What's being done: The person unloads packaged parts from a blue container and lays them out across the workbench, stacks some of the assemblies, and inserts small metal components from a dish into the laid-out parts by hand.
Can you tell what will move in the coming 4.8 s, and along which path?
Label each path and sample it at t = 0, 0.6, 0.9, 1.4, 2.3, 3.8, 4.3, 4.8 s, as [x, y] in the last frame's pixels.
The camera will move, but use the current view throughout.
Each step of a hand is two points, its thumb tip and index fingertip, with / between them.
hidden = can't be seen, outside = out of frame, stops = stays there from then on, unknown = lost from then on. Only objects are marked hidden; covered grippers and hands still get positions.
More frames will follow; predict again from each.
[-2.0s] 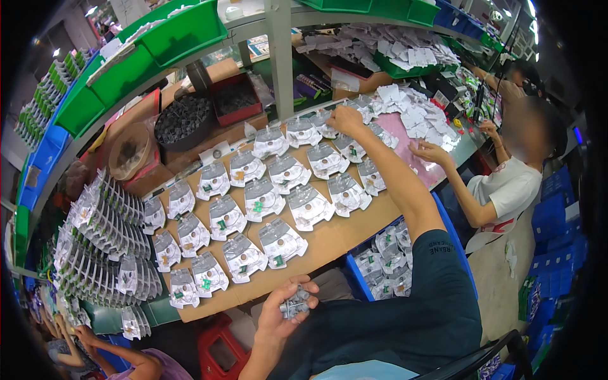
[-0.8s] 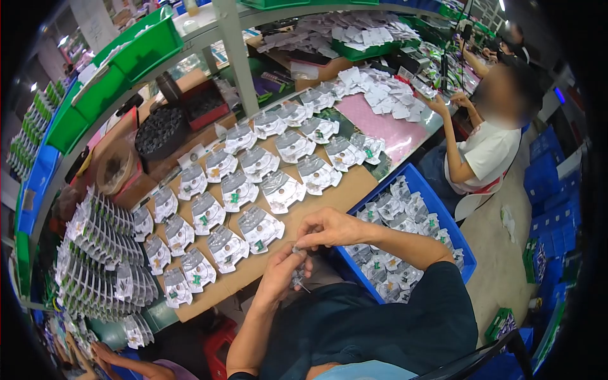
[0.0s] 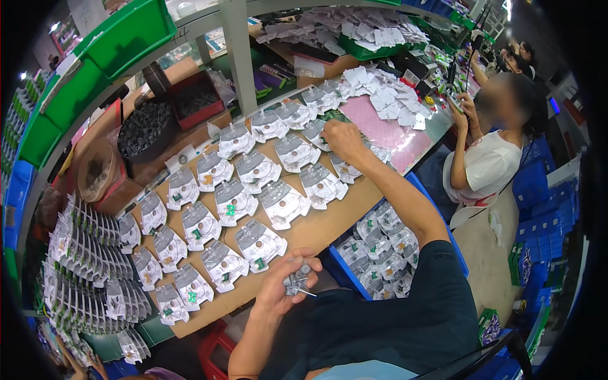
handful of grey gears with metal pins: [296, 281] [298, 289] [301, 290] [278, 277] [285, 266] [296, 264] [291, 260] [290, 265]
left hand: [297, 260]/[310, 253] [298, 266]/[312, 260] [302, 269]/[315, 261] [271, 247]/[288, 231] [280, 243]/[296, 231] [283, 233]/[302, 240] [285, 243]/[298, 234] [289, 248]/[297, 237]
right hand: [324, 135]/[330, 134] [326, 129]/[331, 130] [327, 137]/[329, 138] [317, 136]/[322, 130] [350, 173]/[350, 172] [307, 241]/[306, 233] [327, 184]/[332, 184] [313, 207]/[318, 202]

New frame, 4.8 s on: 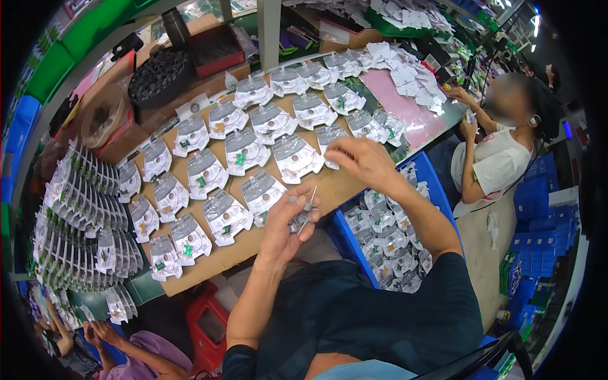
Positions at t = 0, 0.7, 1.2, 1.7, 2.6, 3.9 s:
handful of grey gears with metal pins: [300, 218] [286, 213] [279, 212] [275, 207] [264, 217] [242, 213]
left hand: [301, 199]/[310, 189] [278, 190]/[297, 186] [268, 188]/[289, 188] [262, 179]/[282, 181] [243, 186]/[274, 195] [234, 191]/[250, 181]
right hand: [330, 160]/[335, 157] [316, 106]/[323, 106] [291, 143]/[292, 135] [286, 90]/[289, 89] [292, 78]/[293, 79] [253, 85]/[259, 85]

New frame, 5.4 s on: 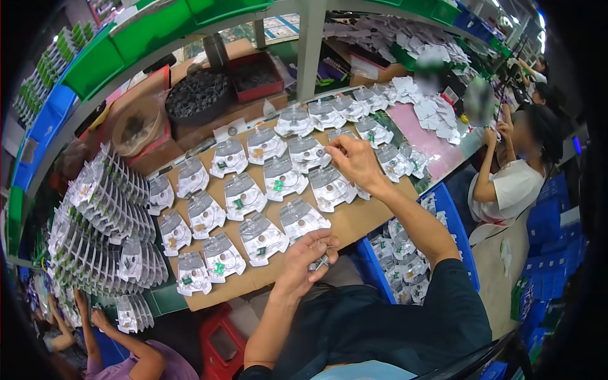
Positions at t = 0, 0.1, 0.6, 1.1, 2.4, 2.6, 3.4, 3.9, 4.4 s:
handful of grey gears with metal pins: [318, 260] [316, 260] [303, 256] [309, 258] [316, 273] [318, 272] [313, 278] [308, 278] hidden
left hand: [323, 247]/[328, 232] [322, 248]/[327, 233] [306, 252]/[307, 227] [308, 247]/[303, 220] [324, 268]/[328, 248] [327, 275]/[324, 243] [314, 274]/[320, 255] [311, 271]/[311, 252] [312, 264]/[308, 247]
right hand: [329, 150]/[333, 148] [320, 148]/[325, 147] [314, 150]/[318, 152] [324, 234]/[322, 241] [344, 192]/[344, 190] [342, 203]/[344, 198] [307, 225]/[309, 224] [301, 237]/[302, 229] [326, 275]/[323, 266]

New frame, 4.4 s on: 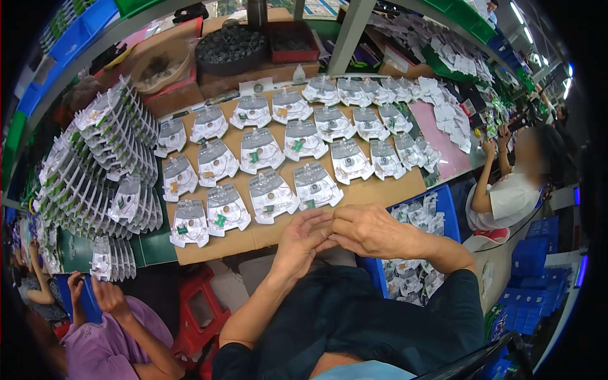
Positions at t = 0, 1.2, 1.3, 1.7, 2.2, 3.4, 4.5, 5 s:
handful of grey gears with metal pins: hidden hidden hidden hidden hidden hidden [245, 33] [243, 142]
left hand: [325, 226]/[321, 210] [303, 221]/[290, 180] [310, 221]/[295, 179] [315, 231]/[312, 206] [300, 234]/[302, 215] [310, 226]/[315, 211] [273, 203]/[285, 192] [226, 132]/[246, 118]
right hand: [340, 239]/[338, 228] [308, 221]/[303, 218] [313, 220]/[307, 218] [300, 95]/[303, 93] [292, 103]/[296, 102] [270, 34]/[273, 27] [234, 20]/[234, 22] [235, 141]/[232, 128]

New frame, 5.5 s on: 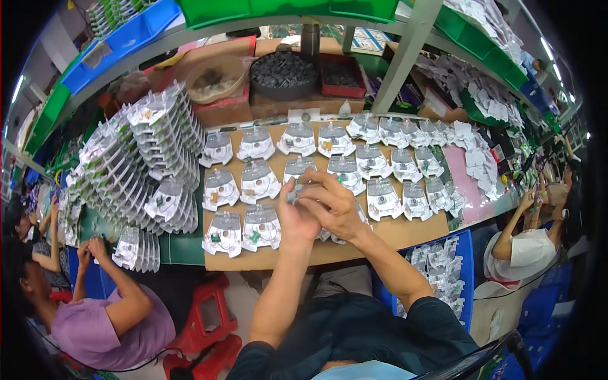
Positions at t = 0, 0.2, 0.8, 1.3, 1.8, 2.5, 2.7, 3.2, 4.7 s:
handful of grey gears with metal pins: [298, 198] [293, 197] [287, 218] [286, 232] [299, 245] [293, 259] [298, 263] [303, 281] [267, 289]
small grey gear with metal pin: hidden hidden hidden hidden [315, 197] [302, 180] stops
left hand: [291, 180]/[312, 169] [292, 181]/[308, 170] [276, 192]/[297, 191] [284, 200]/[293, 215] [312, 224]/[315, 228] [283, 230]/[308, 241] [288, 232]/[312, 240] [311, 266]/[319, 256] [262, 268]/[278, 254]
right hand: [306, 202]/[305, 196] [306, 194]/[306, 189] [301, 135]/[301, 135] [295, 138]/[299, 133] [316, 190]/[317, 190] [296, 181]/[300, 172] [294, 236]/[295, 229] [309, 227]/[312, 225] [278, 266]/[278, 264]

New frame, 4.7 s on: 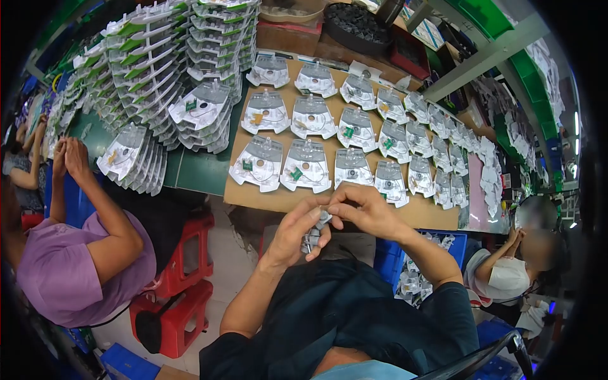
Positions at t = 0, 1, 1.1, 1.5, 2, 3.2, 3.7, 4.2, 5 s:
handful of grey gears with metal pins: [312, 237] [295, 227] [295, 228] [295, 227] [295, 225] [301, 217] [303, 211] [311, 195] [300, 176]
small grey gear with metal pin: [324, 217] [306, 204] [306, 205] [302, 206] [304, 163] [301, 161] hidden hidden hidden
left hand: [316, 211]/[331, 199] [297, 196]/[310, 196] [297, 198]/[310, 200] [292, 197]/[306, 204] [295, 195]/[306, 199] [306, 190]/[315, 179] [306, 181]/[307, 158] [312, 165]/[312, 148] [299, 151]/[309, 145]
right hand: [336, 212]/[334, 210] [320, 206]/[324, 201] [321, 205]/[325, 201] [315, 203]/[317, 203] [314, 160]/[321, 159] [320, 113]/[321, 110] [316, 115]/[321, 114] [328, 150]/[325, 145] [321, 75]/[324, 75]

